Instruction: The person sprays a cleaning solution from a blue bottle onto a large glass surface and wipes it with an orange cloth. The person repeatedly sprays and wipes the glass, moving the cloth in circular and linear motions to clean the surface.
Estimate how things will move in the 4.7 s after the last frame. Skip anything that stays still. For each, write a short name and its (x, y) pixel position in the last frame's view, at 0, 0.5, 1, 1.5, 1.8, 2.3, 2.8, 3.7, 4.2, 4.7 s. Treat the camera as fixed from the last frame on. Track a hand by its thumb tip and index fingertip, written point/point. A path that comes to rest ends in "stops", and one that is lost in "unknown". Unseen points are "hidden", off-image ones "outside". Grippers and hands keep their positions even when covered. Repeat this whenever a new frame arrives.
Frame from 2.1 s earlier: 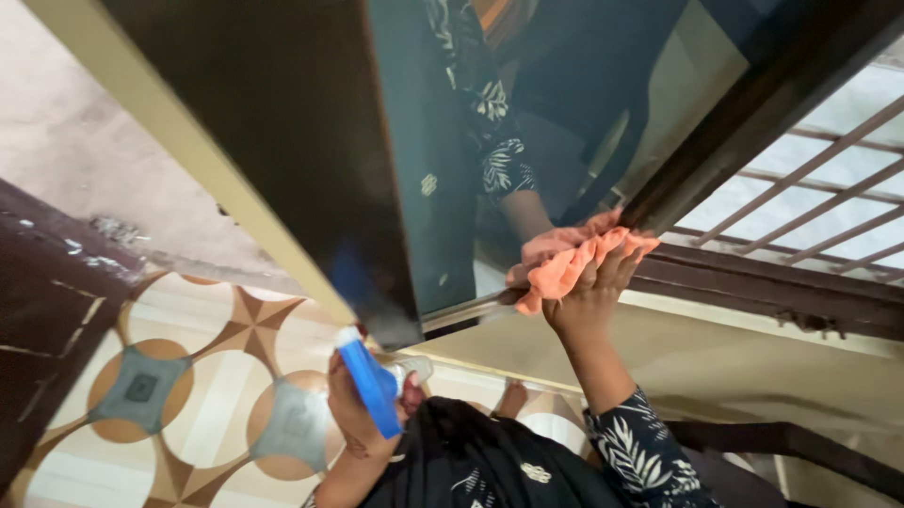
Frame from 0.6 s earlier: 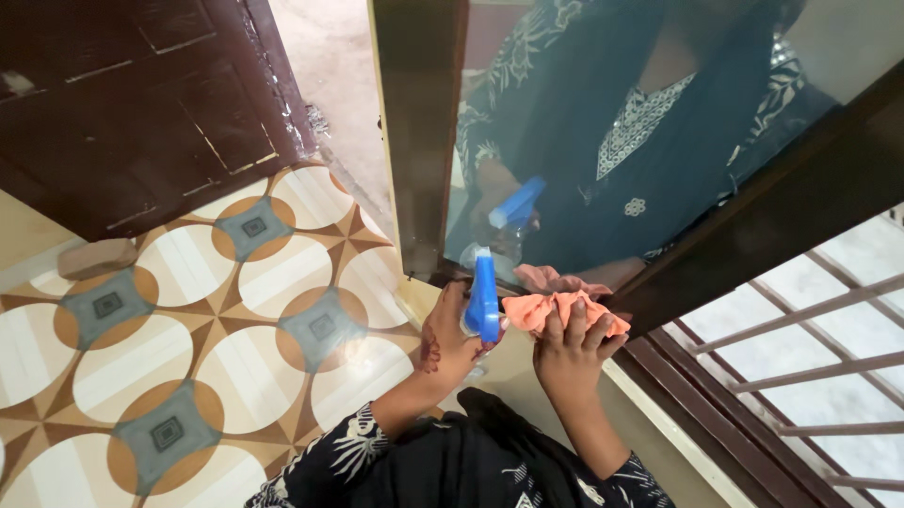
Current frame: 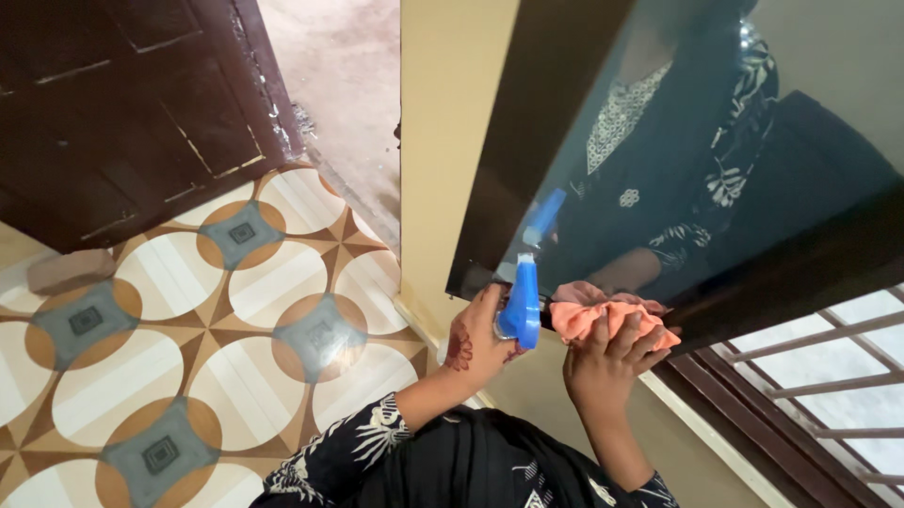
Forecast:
clear spray bottle with blue nozzle: (517, 313) (510, 354) (507, 375) (500, 354) (416, 299) (422, 300) (451, 313) (437, 318) (449, 326) (446, 330)
orange cloth: (607, 319) (597, 329) (577, 338) (556, 347) (692, 264) (563, 318) (663, 313) (533, 324) (661, 291) (615, 298)
dark-framed glass window shutter: (685, 155) (714, 191) (707, 195) (707, 195) (722, 185) (745, 221) (719, 213) (749, 239) (744, 216) (729, 204)
left hand: (534, 334)/(510, 292) (534, 375)/(539, 320) (503, 408)/(543, 364) (523, 379)/(546, 327) (447, 295)/(443, 244) (449, 292)/(440, 251) (477, 308)/(471, 263) (463, 313)/(453, 266) (468, 319)/(468, 277) (470, 333)/(457, 283)
right hand: (577, 338)/(606, 308) (580, 348)/(601, 317) (525, 367)/(533, 339) (552, 330)/(569, 328) (671, 225)/(763, 220) (515, 311)/(538, 290) (665, 309)/(710, 296) (502, 326)/(490, 309) (609, 287)/(638, 254) (560, 289)/(590, 274)

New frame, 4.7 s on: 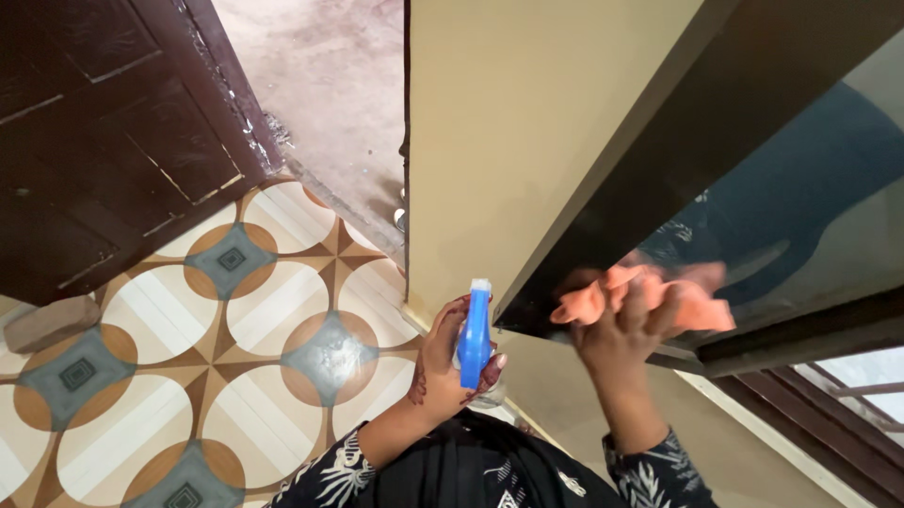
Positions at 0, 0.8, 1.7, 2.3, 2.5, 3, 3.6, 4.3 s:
clear spray bottle with blue nozzle: (476, 353) (451, 369) (533, 457) (499, 431) (456, 432) (418, 413) (525, 484) (458, 454)
orange cloth: (643, 299) (633, 264) (601, 298) (659, 332) (633, 347) (534, 361) (591, 331) (537, 314)
dark-framed glass window shutter: (756, 198) (766, 191) (614, 170) (644, 187) (673, 202) (684, 238) (620, 181) (667, 189)
left hand: (502, 353)/(482, 303) (468, 363)/(463, 312) (557, 451)/(538, 408) (523, 432)/(505, 381) (479, 428)/(464, 382) (444, 408)/(421, 365) (530, 504)/(545, 440) (483, 460)/(472, 394)
right hand: (583, 294)/(617, 278) (587, 266)/(603, 234) (583, 314)/(599, 284) (631, 338)/(639, 330) (602, 349)/(603, 336) (506, 349)/(494, 346) (567, 336)/(556, 319) (513, 328)/(497, 308)

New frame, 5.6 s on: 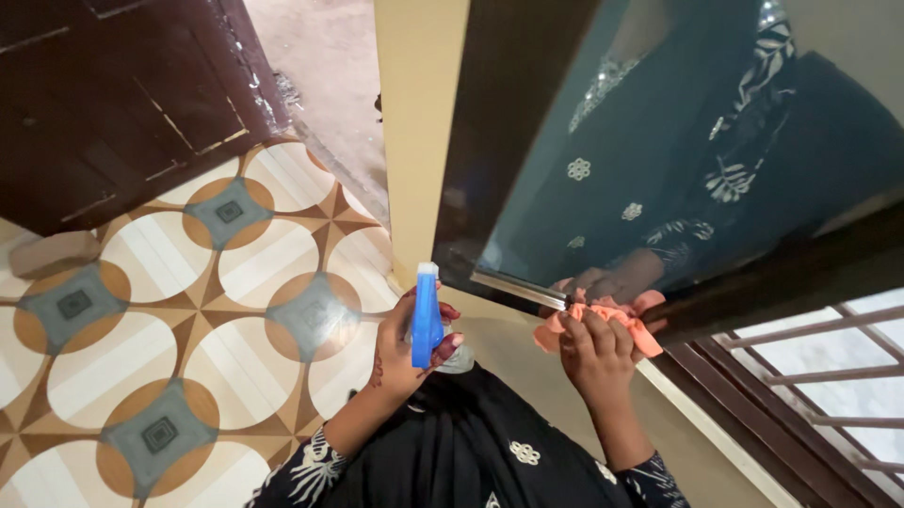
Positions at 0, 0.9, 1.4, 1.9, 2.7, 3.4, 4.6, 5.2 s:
clear spray bottle with blue nozzle: (431, 330) (418, 372) (426, 326) (456, 319) (462, 333) (463, 333) (462, 343) (459, 361)
orange cloth: (599, 325) (524, 129) (508, 260) (681, 221) (574, 302) (659, 258) (647, 295) (600, 349)
dark-framed glass window shutter: (664, 162) (692, 140) (710, 158) (764, 184) (772, 214) (775, 195) (721, 179) (690, 200)
left hand: (459, 338)/(439, 286) (451, 366)/(412, 325) (453, 325)/(431, 281) (474, 318)/(477, 281) (483, 345)/(488, 296) (483, 345)/(484, 303) (480, 358)/(485, 316) (481, 370)/(481, 344)
right hand: (566, 327)/(563, 313) (501, 216)/(457, 196) (466, 291)/(451, 255) (579, 238)/(645, 203) (545, 301)/(547, 274) (606, 224)/(614, 233) (655, 292)/(633, 264) (605, 353)/(599, 344)

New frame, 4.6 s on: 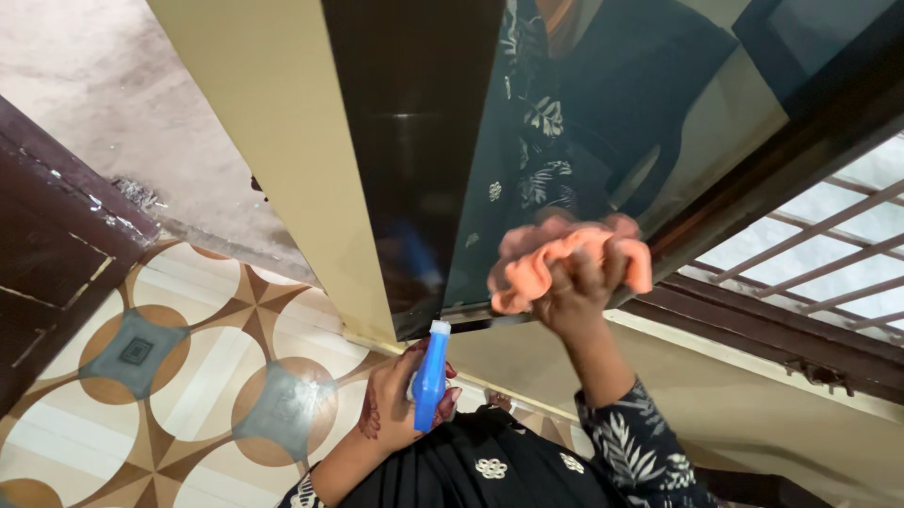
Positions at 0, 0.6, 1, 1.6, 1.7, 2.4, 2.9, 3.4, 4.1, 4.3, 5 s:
clear spray bottle with blue nozzle: (431, 384) (436, 400) (446, 409) (495, 411) (502, 412) (499, 396) (469, 406) (451, 414) (439, 410) (417, 422) (393, 422)
orange cloth: (568, 265) (553, 318) (717, 208) (616, 272) (600, 278) (598, 238) (560, 291) (426, 327) (562, 300) (489, 310) (452, 304)
dark-framed glass window shutter: (579, 141) (564, 156) (587, 162) (526, 147) (517, 149) (521, 138) (545, 136) (553, 143) (526, 153) (548, 148) (576, 173)
left hand: (454, 389)/(440, 348) (460, 397)/(449, 372) (469, 403)/(455, 364) (516, 403)/(493, 364) (521, 403)/(500, 373) (522, 396)/(497, 356) (494, 397)/(470, 376) (473, 405)/(443, 381) (464, 398)/(429, 365) (443, 403)/(404, 373) (414, 401)/(375, 378)
right hand: (573, 258)/(544, 245) (558, 318)/(550, 315) (673, 226)/(775, 189) (590, 278)/(593, 270) (582, 289)/(579, 281) (564, 260)/(588, 223) (536, 309)/(542, 288) (437, 348)/(411, 338) (548, 318)/(544, 300) (486, 334)/(473, 320) (427, 328)/(405, 308)

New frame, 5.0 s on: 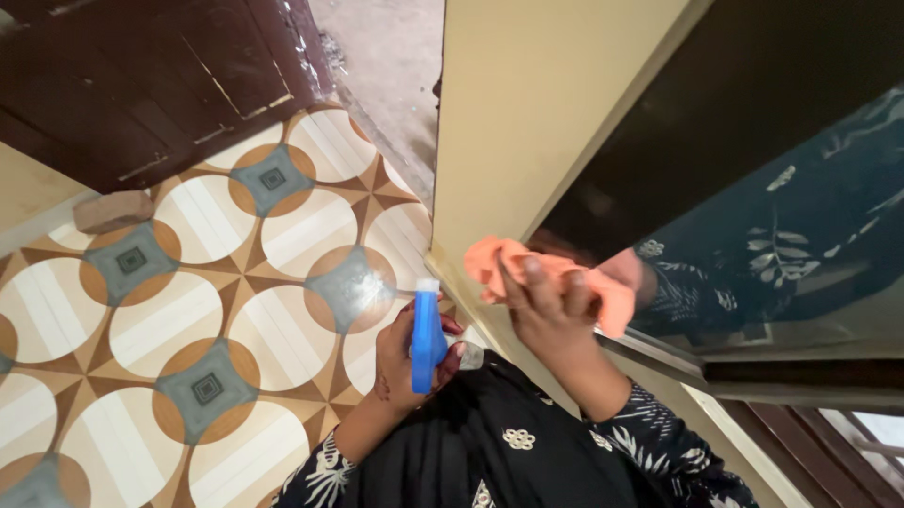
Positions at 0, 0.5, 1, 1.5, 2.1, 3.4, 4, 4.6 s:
clear spray bottle with blue nozzle: (434, 346) (484, 340) (458, 347) (483, 360) (463, 362) (469, 371) (475, 361) (534, 376)
orange cloth: (548, 279) (634, 342) (560, 300) (628, 324) (571, 311) (608, 295) (609, 273) (651, 323)
dark-framed glass window shutter: (777, 226) (740, 204) (744, 200) (692, 178) (755, 188) (769, 166) (784, 175) (735, 197)
left hand: (461, 340)/(441, 299) (511, 338)/(495, 292) (489, 344)/(466, 295) (510, 362)/(495, 312) (490, 357)/(470, 308) (495, 366)/(477, 321) (503, 361)/(486, 312) (560, 386)/(564, 343)
right hand: (510, 287)/(504, 256) (605, 351)/(589, 321) (541, 312)/(528, 283) (600, 329)/(592, 307) (550, 318)/(542, 294) (564, 312)/(569, 279) (560, 281)/(561, 254) (600, 308)/(589, 287)

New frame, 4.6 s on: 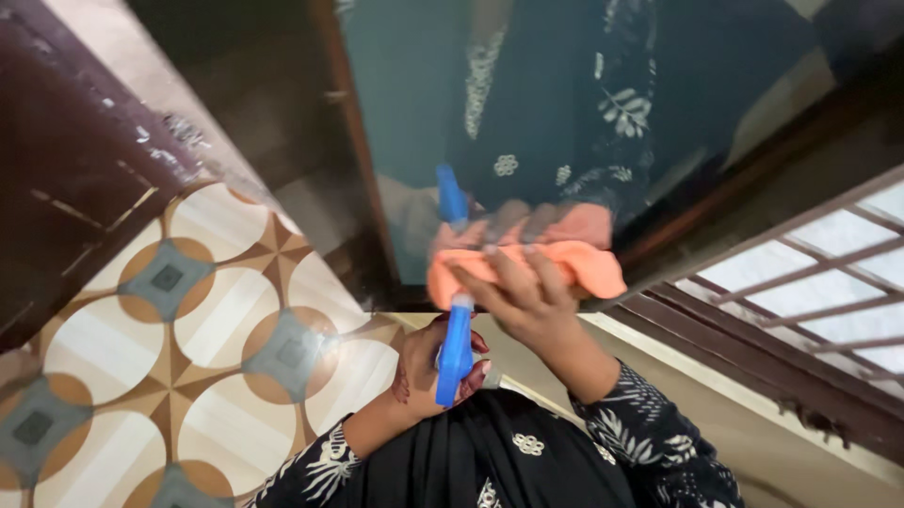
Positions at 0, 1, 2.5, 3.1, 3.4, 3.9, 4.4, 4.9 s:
clear spray bottle with blue nozzle: (458, 361) (419, 374) (418, 398) (460, 354) (468, 355) (460, 366) stops
orange cloth: (528, 271) (513, 249) (465, 279) (558, 269) (606, 271) (696, 176) (589, 262) (575, 281)
dark-framed glass window shutter: (544, 141) (601, 117) (582, 127) (545, 110) (532, 113) (509, 124) (499, 134) (531, 122)
left hand: (484, 359)/(471, 320) (444, 363)/(413, 324) (441, 385)/(409, 349) (487, 350)/(464, 311) (495, 356)/(473, 313) (488, 360)/(462, 316) (496, 364)/(471, 319) (493, 363)/(466, 323)
right hand: (485, 276)/(466, 262) (467, 267)/(462, 236) (453, 295)/(447, 277) (528, 290)/(526, 267) (580, 279)/(583, 257) (623, 184)/(686, 133) (542, 264)/(553, 242) (547, 289)/(544, 266)

